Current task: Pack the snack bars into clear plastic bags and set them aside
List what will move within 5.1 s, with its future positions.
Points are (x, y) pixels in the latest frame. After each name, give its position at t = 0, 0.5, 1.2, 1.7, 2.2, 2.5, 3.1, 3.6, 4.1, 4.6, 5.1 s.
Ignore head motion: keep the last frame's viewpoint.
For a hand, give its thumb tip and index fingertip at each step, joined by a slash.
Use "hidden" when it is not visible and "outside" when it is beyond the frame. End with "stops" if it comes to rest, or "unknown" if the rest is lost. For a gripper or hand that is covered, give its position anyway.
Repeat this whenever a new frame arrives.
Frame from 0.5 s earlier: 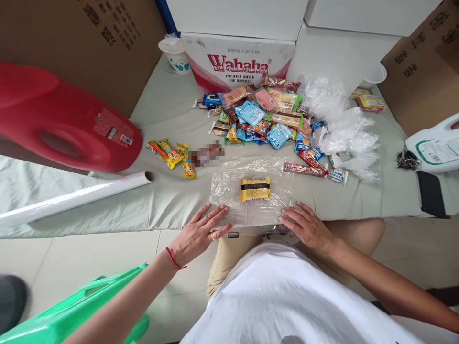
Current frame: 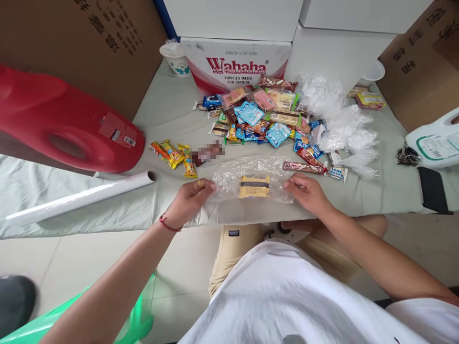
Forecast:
clear plastic wrap sheet: (251, 183) (252, 178) (252, 185) (247, 190) (244, 192) (245, 193) (268, 189) (269, 191) (268, 193) (257, 185) (253, 187)
long thin red-brown snack bar: (304, 167) (304, 167) (304, 167) (304, 167) (304, 167) (304, 167) (295, 167) (295, 172) stops
left hand: (217, 186)/(216, 191) (233, 202)/(247, 196) (247, 195)/(256, 187) (241, 200)/(256, 191) (220, 174)/(218, 177) (233, 186)/(227, 189) (257, 195)/(259, 187) (258, 194)/(259, 186) (257, 200)/(261, 187) (259, 198)/(264, 194) (255, 191)/(252, 185)
right hand: (283, 184)/(288, 194) (283, 172)/(281, 170) (247, 165)/(247, 165) (257, 193)/(243, 184) (254, 199)/(242, 200) (254, 198)/(242, 201) (296, 148)/(290, 150) (297, 189)/(293, 191) (279, 191)/(284, 196) (262, 180)/(266, 182) (262, 179)/(259, 185)

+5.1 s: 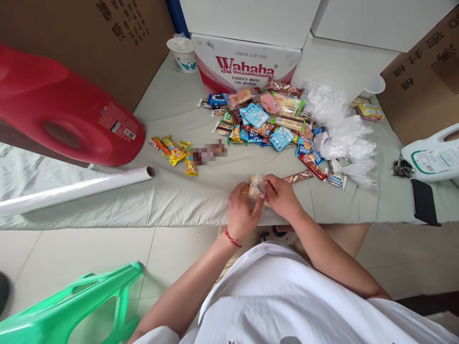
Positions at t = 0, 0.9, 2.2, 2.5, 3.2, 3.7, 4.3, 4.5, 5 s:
yellow snack packets with dark stripe: (257, 191) (320, 181) (367, 104) stops
clear plastic wrap sheet: (257, 190) (320, 181) (367, 104) stops
clear plastic wrap sheet: hidden hidden hidden hidden (280, 181) (277, 186) (274, 192) (257, 185) (265, 199)
crumpled clear plastic piece: hidden hidden hidden (375, 131) (343, 172) (351, 182) (299, 194) (314, 197) (337, 182)
left hand: (257, 194)/(253, 187) (294, 227)/(306, 231) unknown
right hand: (264, 182)/(261, 188) (323, 185)/(314, 179) unknown

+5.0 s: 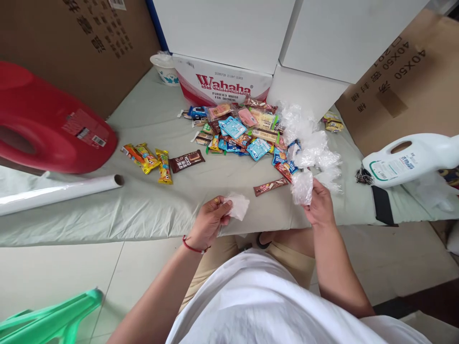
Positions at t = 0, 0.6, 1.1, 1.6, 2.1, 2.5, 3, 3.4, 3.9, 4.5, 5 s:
clear plastic wrap sheet: (237, 205) (271, 195) (253, 202) (255, 201) (259, 202) (263, 202) (261, 206) (258, 202) (261, 199) (261, 198) (262, 218)
crumpled clear plastic piece: (302, 187) (301, 218) (303, 162) hidden hidden hidden hidden hidden hidden hidden hidden
left hand: (237, 200)/(230, 206) (270, 195)/(257, 195) (249, 204)/(245, 192) (256, 209)/(254, 210) (255, 205)/(251, 210) (239, 200)/(235, 204) (239, 197)/(232, 199) (255, 202)/(248, 209) (247, 212)/(242, 216) (223, 202)/(215, 199) (267, 202)/(263, 200)
right hand: (302, 183)/(301, 185) (302, 212)/(301, 216) (296, 164)/(293, 164) (257, 200)/(258, 201) (264, 203)/(265, 207) (283, 200)/(284, 202) (280, 211)/(280, 213) (277, 213)/(275, 215) (286, 199)/(276, 198) (279, 199)/(278, 203) (282, 211)/(282, 218)

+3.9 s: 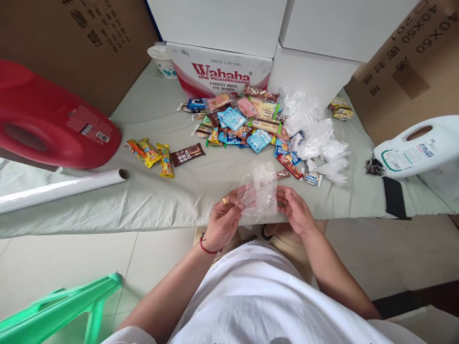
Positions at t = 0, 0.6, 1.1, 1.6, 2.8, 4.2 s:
clear plastic wrap sheet: (260, 191) (261, 190) (261, 210) (261, 210) (245, 205) (252, 201)
left hand: (244, 204)/(240, 207) (222, 194)/(214, 191) (266, 193)/(262, 192) (263, 192)/(253, 200) (227, 179)/(224, 187) (219, 183)/(217, 191)
right hand: (286, 191)/(277, 190) (280, 191)/(279, 195) (282, 203)/(283, 210) (274, 194)/(274, 181) (278, 189)/(278, 188) (304, 194)/(303, 192)

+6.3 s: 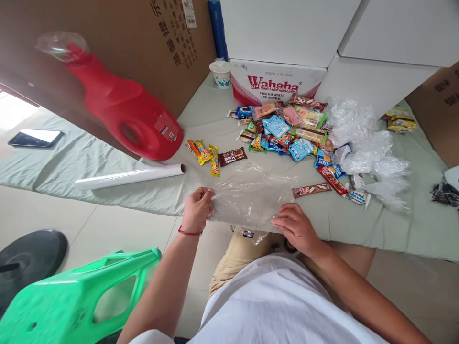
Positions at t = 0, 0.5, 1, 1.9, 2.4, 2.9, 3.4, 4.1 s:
clear plastic wrap sheet: (250, 199) (272, 202) (280, 205) stops
brown cookie packet: hidden hidden hidden (282, 140) (268, 196) stops
dark brown chocolate wafer bar: (232, 157) (232, 157) (232, 157) (232, 157) (232, 157) (232, 157) (230, 157) (244, 145)
long thin red-brown snack bar: (311, 190) (311, 190) (311, 189) (303, 185) stops
left hand: (217, 191)/(213, 194) (252, 201)/(257, 191) (254, 188)/(257, 174) stops
right hand: (277, 223)/(269, 224) (306, 220)/(295, 222) (330, 185)/(320, 184) (280, 147)/(287, 138) (272, 209)/(273, 191) (256, 152)/(251, 140) (242, 155)/(235, 146) (271, 136)/(272, 124)

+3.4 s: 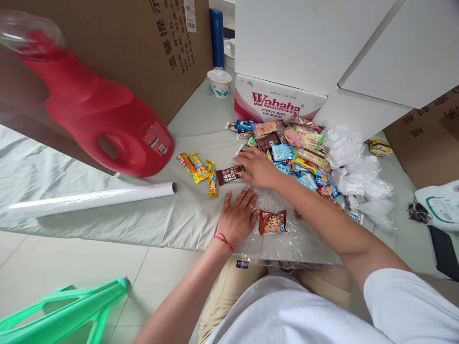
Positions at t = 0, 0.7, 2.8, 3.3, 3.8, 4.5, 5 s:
brown cookie packet: hidden hidden hidden hidden hidden (284, 156) (281, 213)
dark brown chocolate wafer bar: (230, 175) (247, 165) stops
light blue square snack packet: (282, 153) (278, 151) hidden hidden hidden (274, 174) (274, 174)
pink snack packet: (294, 138) (294, 137) (292, 189) stops
right hand: (244, 174)/(236, 162) (274, 155)/(274, 142) unknown

